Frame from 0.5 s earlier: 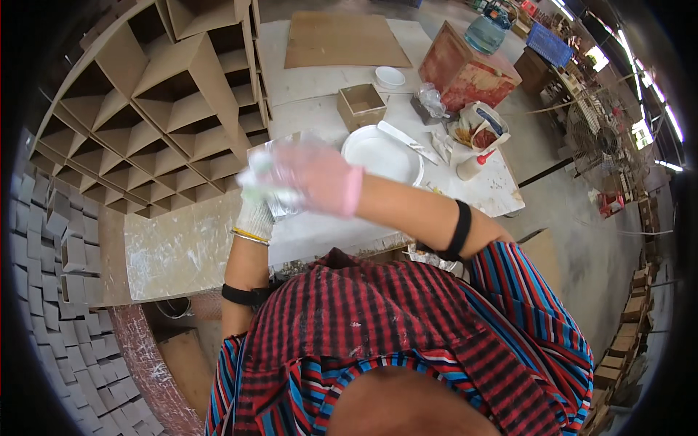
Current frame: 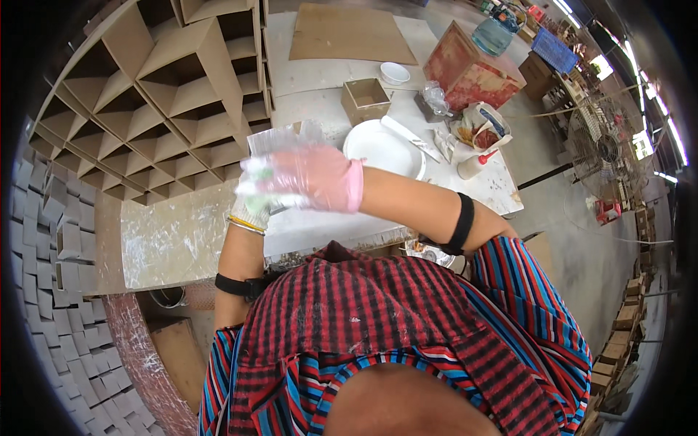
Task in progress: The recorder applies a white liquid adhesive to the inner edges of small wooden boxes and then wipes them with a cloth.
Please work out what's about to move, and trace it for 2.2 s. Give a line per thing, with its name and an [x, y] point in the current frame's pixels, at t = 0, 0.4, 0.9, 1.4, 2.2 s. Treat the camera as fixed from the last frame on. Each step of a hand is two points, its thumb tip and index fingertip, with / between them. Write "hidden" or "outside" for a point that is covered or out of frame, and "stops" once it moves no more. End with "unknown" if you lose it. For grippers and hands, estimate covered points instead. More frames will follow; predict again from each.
small wooden box: [286, 163] [292, 180] [293, 177] [296, 186] [286, 160]
pale green cloth: [257, 201] [258, 190] [285, 122] [267, 160] [303, 122]
left hand: [269, 146]/[287, 141] [268, 151]/[285, 148] [263, 152]/[282, 147] [267, 156]/[285, 154] [253, 150]/[270, 135]
right hand: [278, 192]/[246, 186] [273, 182]/[246, 175] [296, 131]/[277, 111] [283, 162]/[257, 147] [313, 128]/[297, 101]

